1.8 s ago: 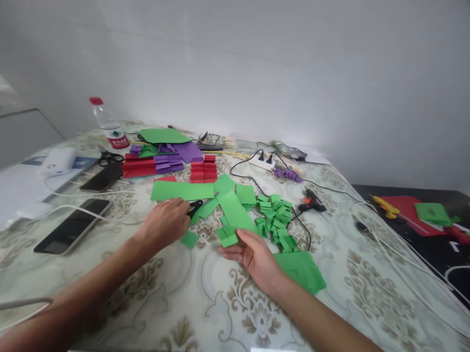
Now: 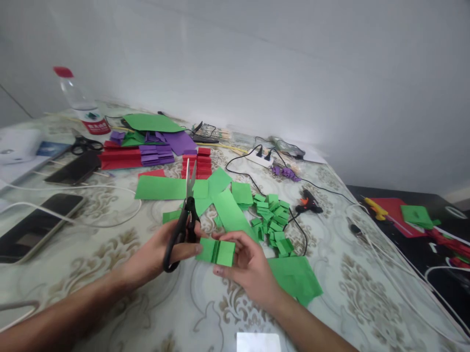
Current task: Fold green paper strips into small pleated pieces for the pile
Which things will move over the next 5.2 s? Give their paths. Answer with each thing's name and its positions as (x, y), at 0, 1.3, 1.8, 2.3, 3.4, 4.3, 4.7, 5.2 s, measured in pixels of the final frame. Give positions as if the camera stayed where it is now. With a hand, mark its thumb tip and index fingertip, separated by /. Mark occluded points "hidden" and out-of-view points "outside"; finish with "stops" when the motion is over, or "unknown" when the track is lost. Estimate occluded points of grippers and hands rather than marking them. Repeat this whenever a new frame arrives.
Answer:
black-handled scissors: (189, 207) hidden (205, 230) (208, 240) stops
pleated green paper strip: (217, 252) (240, 230) (253, 224) (241, 236) stops
right hand: (212, 274)/(222, 242) (241, 230)/(241, 227) (252, 224)/(260, 223) (240, 240)/(251, 232) (241, 241)/(256, 233) stops

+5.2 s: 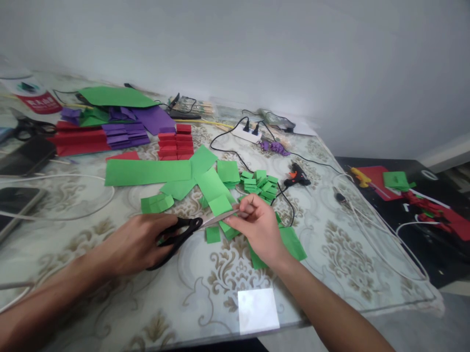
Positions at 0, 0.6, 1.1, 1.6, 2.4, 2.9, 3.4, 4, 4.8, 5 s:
black-handled scissors: (195, 224) (195, 224) (194, 221) (180, 198) (177, 199) (181, 199) (191, 224) (197, 227) stops
pleated green paper strip: (225, 217) (225, 217) (228, 224) (217, 224) (198, 240) (218, 213) (242, 195) (228, 206) (225, 213) (225, 214)
left hand: (174, 236)/(169, 242) (174, 235)/(170, 241) (175, 234)/(170, 242) (192, 231)/(184, 233) (193, 236)/(186, 233) (184, 224)/(165, 232) (179, 245)/(163, 252) (184, 246)/(170, 252) stops
right hand: (223, 218)/(242, 212) (222, 217)/(241, 212) (221, 215)/(235, 208) (216, 228)/(214, 210) (200, 247)/(201, 230) (221, 213)/(225, 207) (244, 194)/(252, 188) (232, 206)/(240, 199) (227, 210)/(237, 206) (228, 210)/(237, 205)

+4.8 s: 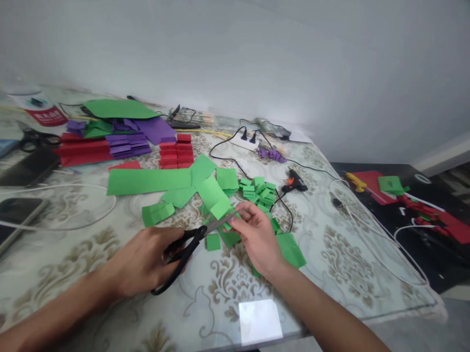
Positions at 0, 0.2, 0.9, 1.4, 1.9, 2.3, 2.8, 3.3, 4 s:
black-handled scissors: (199, 233) (199, 232) (198, 233) (199, 232) (198, 231) (198, 231) (198, 231) (185, 201) (184, 199)
left hand: (184, 255)/(173, 258) (184, 253)/(174, 258) (180, 252)/(175, 257) (181, 251)/(173, 257) (181, 249)/(173, 257) (180, 249)/(174, 255) (182, 248)/(172, 256) (176, 217)/(166, 227) (192, 202)/(201, 200)
right hand: (227, 217)/(236, 212) (228, 217)/(237, 212) (228, 217)/(237, 213) (227, 218)/(237, 213) (228, 217)/(238, 214) (228, 217)/(237, 214) (228, 215)/(236, 214) (223, 218)/(224, 212) (226, 217)/(226, 210)

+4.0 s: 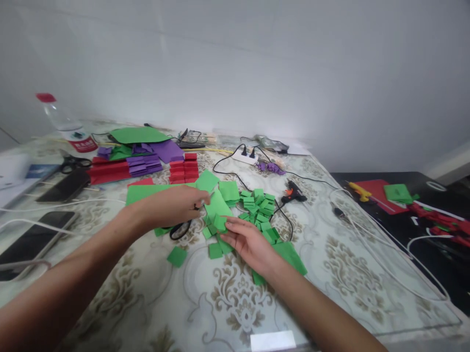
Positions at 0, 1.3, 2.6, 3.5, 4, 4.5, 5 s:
pleated green paper strip: (220, 224) (226, 222) (215, 237) (214, 240) stops
left hand: (196, 212)/(205, 210) (222, 223)/(226, 217) (213, 236)/(211, 230) (212, 234)/(210, 236) (208, 237)/(212, 241) (213, 237)/(212, 243) (214, 240)/(214, 242)
right hand: (226, 224)/(226, 219) (221, 228)/(225, 227) (215, 234)/(220, 232) (222, 235)/(218, 232) (215, 237)/(217, 233) (216, 237)/(217, 233) (213, 235)/(214, 236)

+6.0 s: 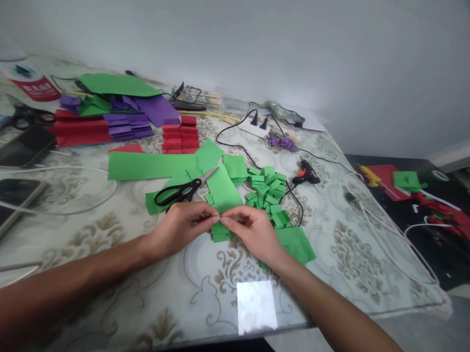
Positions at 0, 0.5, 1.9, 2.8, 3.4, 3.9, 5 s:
pleated green paper strip: (220, 226) (219, 226) (221, 222) (220, 221) (220, 223) (219, 222) (220, 216)
right hand: (220, 220)/(220, 219) (218, 220)/(221, 221) (223, 220)/(225, 215) (219, 222)/(221, 213) (221, 223)/(223, 216) (222, 221)/(221, 219) (218, 223)/(224, 208)

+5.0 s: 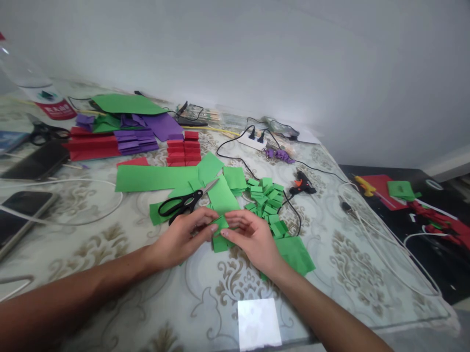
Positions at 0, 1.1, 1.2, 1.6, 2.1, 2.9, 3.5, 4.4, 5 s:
right hand: (219, 232)/(225, 218) (222, 230)/(223, 225) (222, 229)/(223, 224) (221, 232)/(227, 215) (221, 229)/(225, 223) (217, 232)/(223, 232) (228, 223)/(223, 225) (221, 228)/(222, 225) (222, 233)/(223, 225)

